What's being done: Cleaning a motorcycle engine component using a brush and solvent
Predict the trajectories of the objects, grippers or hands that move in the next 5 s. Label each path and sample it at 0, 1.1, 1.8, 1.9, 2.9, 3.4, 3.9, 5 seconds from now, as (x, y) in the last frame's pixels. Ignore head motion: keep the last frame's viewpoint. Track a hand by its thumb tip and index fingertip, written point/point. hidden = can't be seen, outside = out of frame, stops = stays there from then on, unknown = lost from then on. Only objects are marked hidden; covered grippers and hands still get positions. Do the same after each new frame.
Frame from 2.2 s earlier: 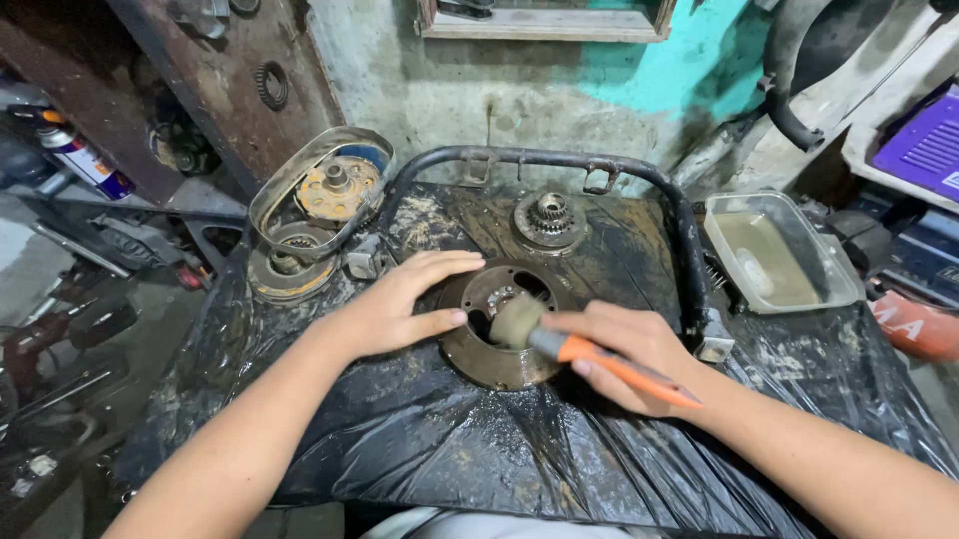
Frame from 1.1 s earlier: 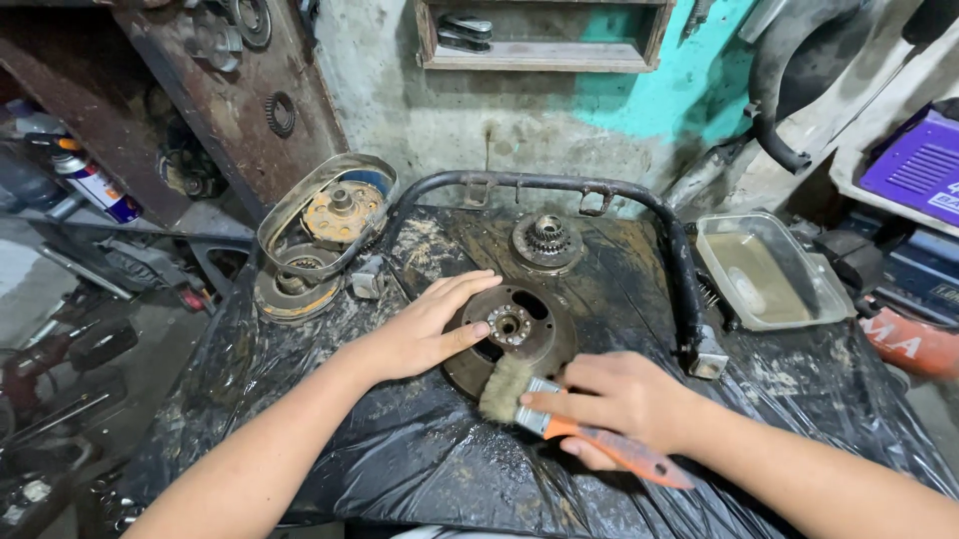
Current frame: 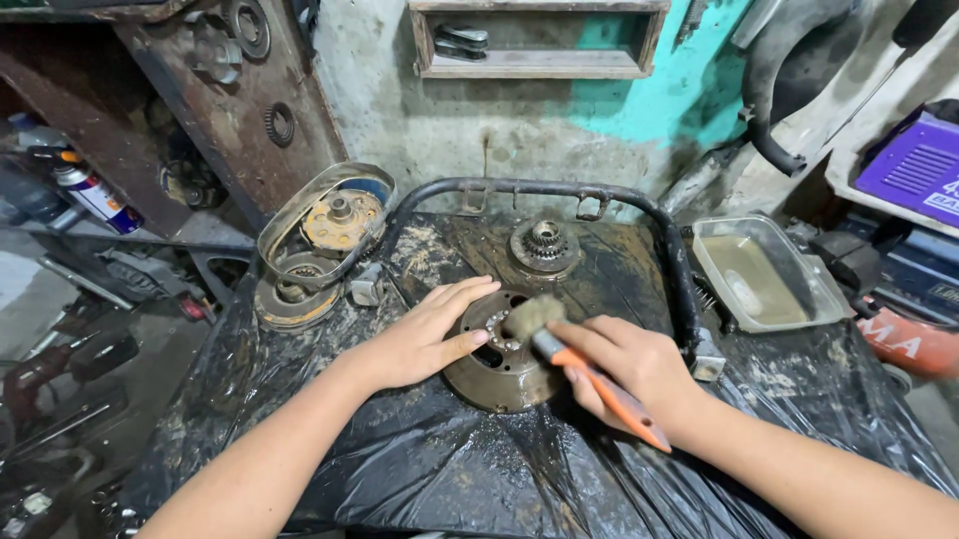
orange-handled paintbrush: (587, 376) (588, 381) (577, 414) (586, 382) (588, 376) stops
left hand: (485, 338)/(498, 287) (475, 339)/(497, 287) (471, 339)/(499, 285) (473, 338)/(499, 283) (482, 332)/(464, 325) (483, 333)/(463, 326) (481, 335)/(490, 285) (480, 334)/(495, 289)
right hand: (573, 368)/(554, 329) (574, 372)/(559, 332) (560, 414)/(532, 375) (569, 375)/(554, 338) (574, 370)/(555, 327) (572, 369)/(556, 327) (571, 371)/(554, 329) (565, 367)/(562, 323)

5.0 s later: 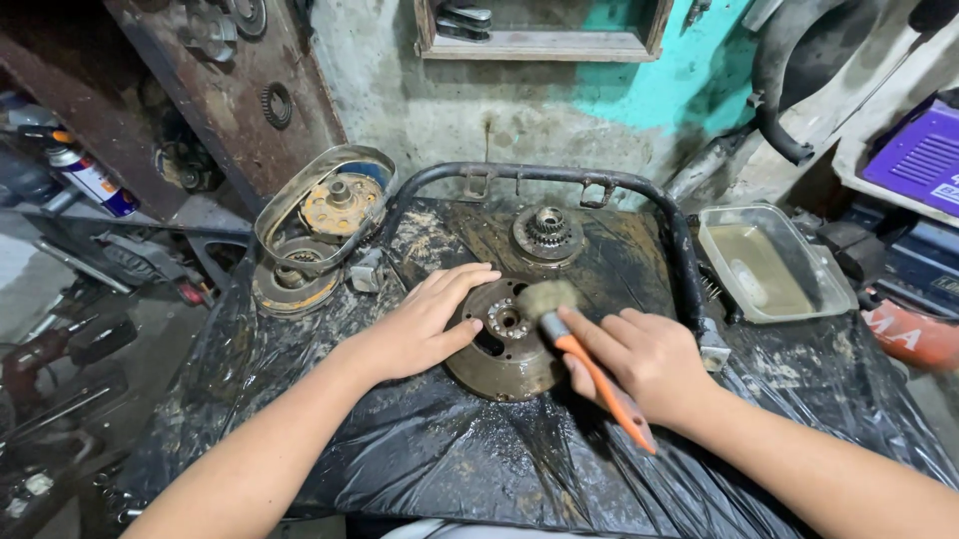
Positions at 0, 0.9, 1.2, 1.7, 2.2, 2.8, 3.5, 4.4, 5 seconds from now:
orange-handled paintbrush: (586, 364) (578, 395) (586, 392) (583, 418) (578, 415) (581, 412) (580, 431) (589, 379) (583, 392)
left hand: (483, 322)/(498, 277) (480, 322)/(499, 278) (482, 322)/(497, 278) (482, 322)/(497, 278) (482, 323)/(496, 277) (482, 321)/(497, 279) (482, 324)/(501, 277) (482, 304)/(483, 272) (500, 333)/(510, 290)
right hand: (569, 357)/(566, 312) (563, 397)/(557, 350) (570, 379)/(546, 345) (572, 404)/(520, 377) (555, 413)/(505, 380) (532, 401)/(507, 368) (526, 418)/(501, 398) (549, 353)/(528, 317) (546, 377)/(514, 342)

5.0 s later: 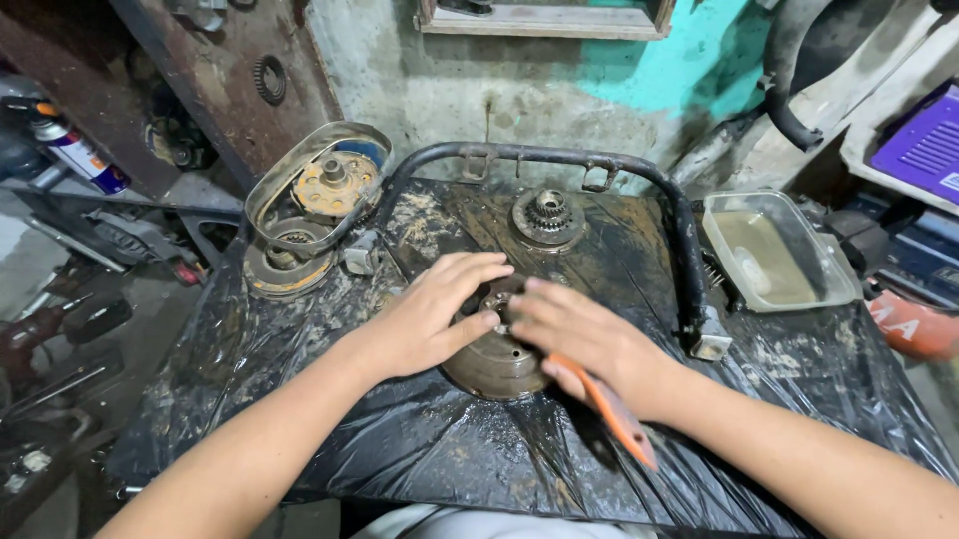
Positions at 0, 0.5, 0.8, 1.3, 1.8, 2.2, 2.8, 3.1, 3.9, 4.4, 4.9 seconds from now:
orange-handled paintbrush: (581, 380) (578, 402) (582, 397) (582, 376) (580, 375) (577, 412) (575, 400) (578, 391) (587, 399) stops
left hand: (497, 318)/(509, 274) (496, 319)/(506, 277) (491, 317)/(469, 309) (496, 327)/(480, 290) (486, 331)/(497, 287) (480, 320)/(466, 320) (490, 315)/(457, 327) (490, 319)/(458, 328) (491, 321)/(462, 333) stops
right hand: (544, 365)/(512, 328) (539, 389)/(509, 353) (541, 389)/(512, 350) (547, 360)/(520, 329) (550, 349)/(525, 324) (543, 428)/(509, 389) (536, 395)/(512, 370) (539, 386)/(521, 352) (553, 394)/(526, 378) (551, 405)/(519, 388) (562, 405)/(529, 383)

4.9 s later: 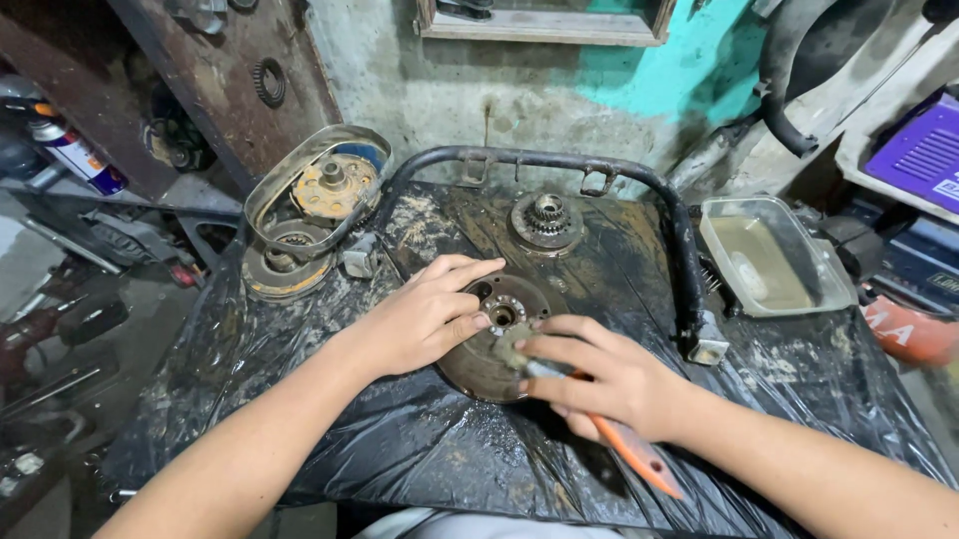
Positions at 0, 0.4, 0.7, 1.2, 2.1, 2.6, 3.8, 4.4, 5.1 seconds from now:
orange-handled paintbrush: (586, 407) (587, 398) (587, 393) (581, 410) (583, 425) (584, 419) (588, 376) (590, 398) (597, 412)
right hand: (561, 409)/(528, 386) (551, 384)/(529, 366) (557, 373)/(531, 360) (551, 403)/(524, 380) (555, 419)/(517, 403) (552, 412)/(525, 395) (561, 359)/(538, 340) (552, 389)/(530, 371) (572, 402)/(532, 387)

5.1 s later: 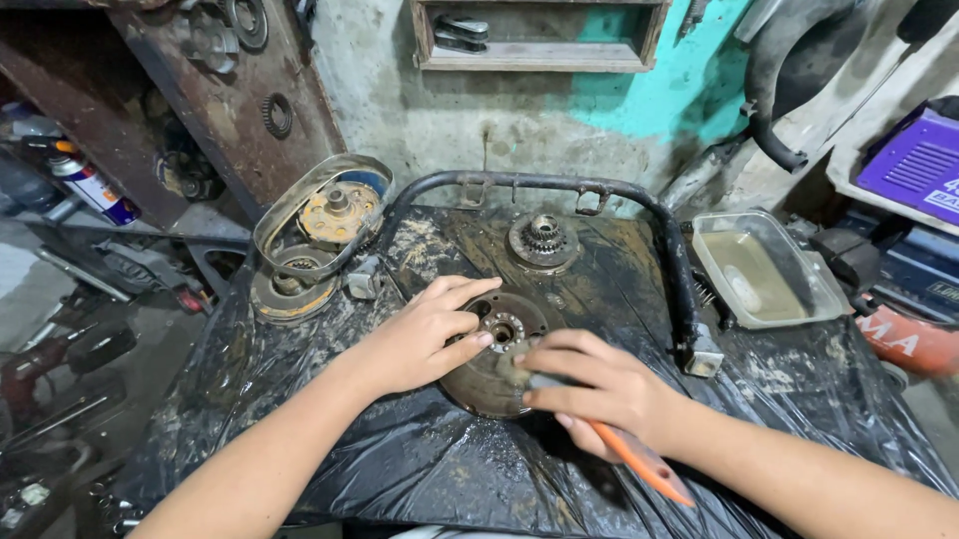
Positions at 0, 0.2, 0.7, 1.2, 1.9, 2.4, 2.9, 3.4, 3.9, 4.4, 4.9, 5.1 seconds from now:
orange-handled paintbrush: (590, 422) (586, 402) (588, 401) (588, 440) (585, 388) (584, 415) (587, 405) (586, 413) (584, 436) (583, 427) (590, 430) (596, 429)
right hand: (566, 413)/(529, 400) (553, 388)/(531, 374) (560, 385)/(532, 370) (560, 440)/(523, 424) (554, 380)/(529, 361) (557, 404)/(528, 389) (561, 394)/(533, 382) (565, 412)/(532, 389) (566, 444)/(529, 421) (568, 440)/(530, 409) (570, 437)/(533, 406) (571, 426)/(536, 404)

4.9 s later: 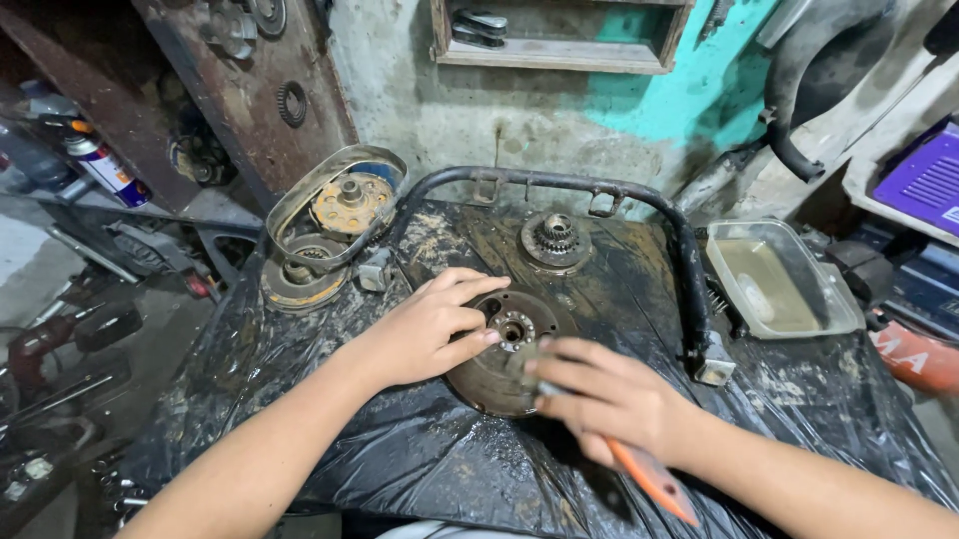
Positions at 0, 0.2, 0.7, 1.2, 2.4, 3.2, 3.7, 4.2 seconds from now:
orange-handled paintbrush: (599, 434) (606, 433) (615, 442) (590, 450) (596, 400) (584, 423) (596, 392) (598, 397)
right hand: (580, 441)/(541, 408) (581, 429)/(545, 405) (585, 425)/(549, 413) (560, 435)/(538, 404) (549, 392)/(539, 360) (553, 409)/(532, 373) (565, 383)/(547, 347) (551, 378)/(541, 352)

